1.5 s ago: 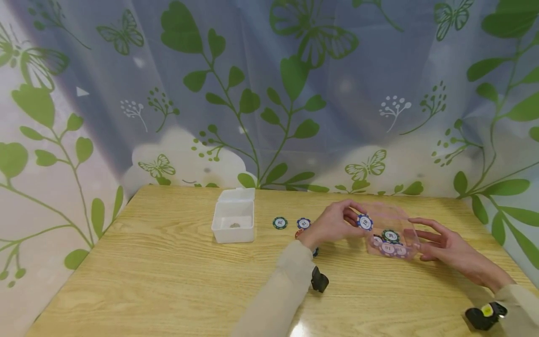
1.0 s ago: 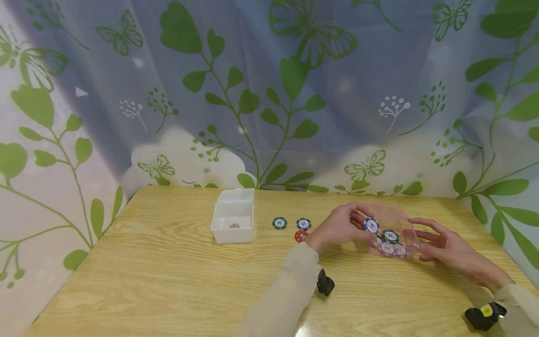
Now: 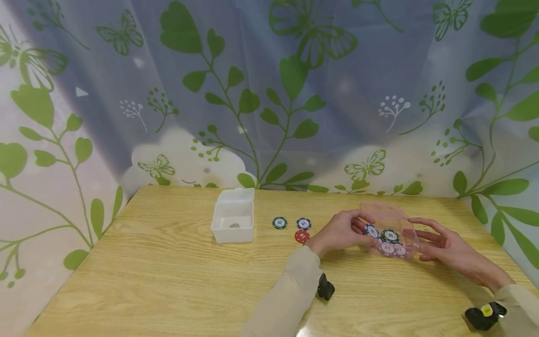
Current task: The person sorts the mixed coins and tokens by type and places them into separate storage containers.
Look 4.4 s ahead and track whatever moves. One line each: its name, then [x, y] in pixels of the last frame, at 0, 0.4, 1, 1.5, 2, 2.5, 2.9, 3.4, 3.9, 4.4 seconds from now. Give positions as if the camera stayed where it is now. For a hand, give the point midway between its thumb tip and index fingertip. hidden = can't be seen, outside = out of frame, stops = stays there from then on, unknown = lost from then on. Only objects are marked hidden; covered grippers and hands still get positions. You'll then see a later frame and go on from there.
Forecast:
left hand: [369, 229] [370, 229] [366, 226] [355, 223] [339, 223] [327, 223] [318, 219] [309, 215] [305, 219] [305, 220]

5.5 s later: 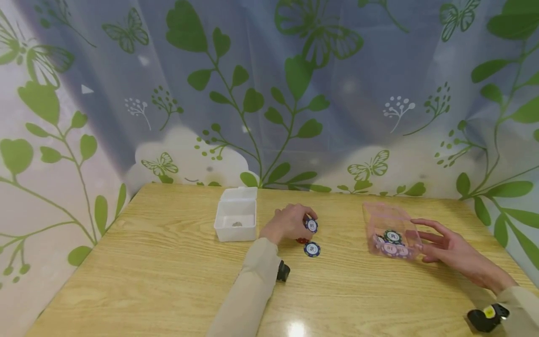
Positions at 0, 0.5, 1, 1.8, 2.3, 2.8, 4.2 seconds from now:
blue and white poker chip: [312, 225] [313, 226] [320, 222] [326, 221] [332, 222] [339, 225] [375, 227]
left hand: [312, 224] [313, 226] [320, 222] [326, 222] [331, 223] [338, 225] [371, 229]

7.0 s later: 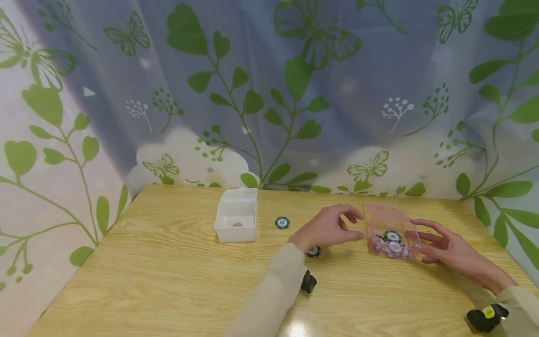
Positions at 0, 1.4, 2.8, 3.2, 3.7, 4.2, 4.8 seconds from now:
left hand: [358, 225] [331, 225] [310, 247] stops

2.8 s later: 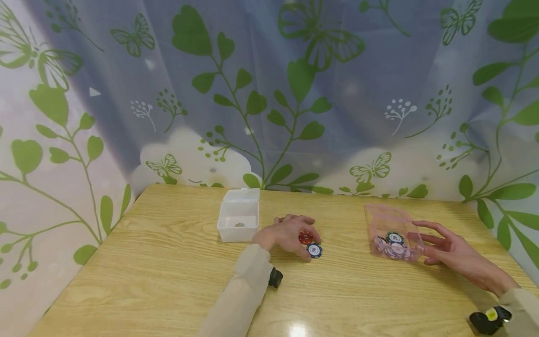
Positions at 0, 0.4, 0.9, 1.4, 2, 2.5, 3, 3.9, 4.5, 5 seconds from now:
dark blue and white poker chip: [314, 251] [314, 251] [315, 248] [314, 247] [314, 246] [314, 246] [319, 240] [328, 228] [340, 230] [352, 231]
left hand: [312, 248] [312, 248] [313, 247] [315, 246] [313, 245] [313, 245] [318, 240] [327, 229] [339, 230] [351, 231]

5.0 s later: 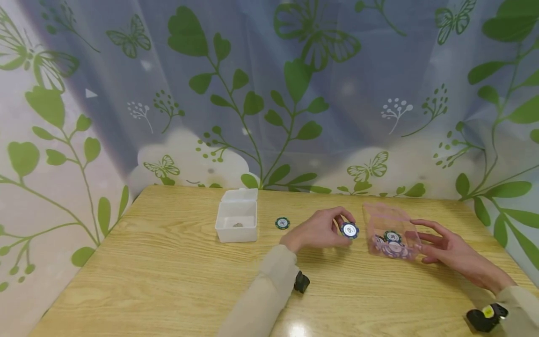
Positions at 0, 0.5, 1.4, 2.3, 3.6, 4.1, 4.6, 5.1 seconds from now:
dark blue and white poker chip: [349, 230] [363, 229] [386, 229] [383, 243] stops
left hand: [349, 230] [362, 230] [382, 230] [380, 231] [354, 224] [343, 225] [329, 223] [311, 218]

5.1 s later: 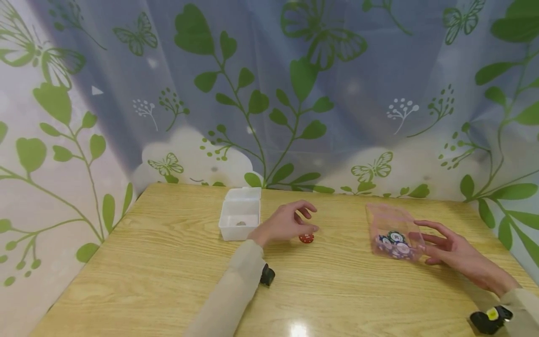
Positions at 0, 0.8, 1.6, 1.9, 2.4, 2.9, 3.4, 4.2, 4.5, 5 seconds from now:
red poker chip: [307, 238] [307, 238] [306, 236] [307, 235] [306, 235] [305, 236] [306, 235] [317, 223] [321, 224] [333, 225]
left hand: [314, 218] [307, 225] [307, 235] [307, 235] [308, 235] [304, 235] [306, 235] [318, 225] [322, 224] [334, 225]

